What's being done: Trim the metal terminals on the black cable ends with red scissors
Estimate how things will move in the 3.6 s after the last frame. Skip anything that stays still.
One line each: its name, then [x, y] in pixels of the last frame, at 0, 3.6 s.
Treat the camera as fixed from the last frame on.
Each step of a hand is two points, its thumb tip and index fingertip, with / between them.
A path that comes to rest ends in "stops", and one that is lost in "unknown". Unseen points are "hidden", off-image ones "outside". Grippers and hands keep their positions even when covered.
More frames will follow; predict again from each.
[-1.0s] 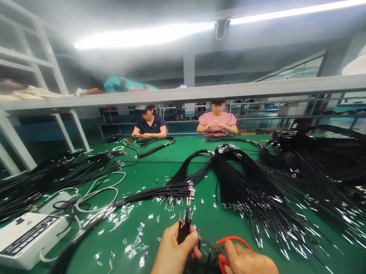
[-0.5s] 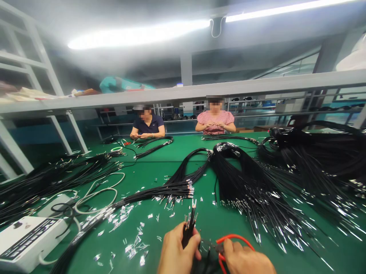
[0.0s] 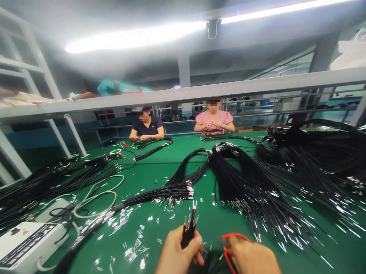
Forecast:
red-handled scissors: [228, 245] [233, 240]
bunch of black cables with metal tips: [188, 232] [193, 240]
left hand: [204, 235]/[202, 242] [210, 244]/[212, 267]
right hand: [235, 243]/[232, 249] [217, 240]/[219, 260]

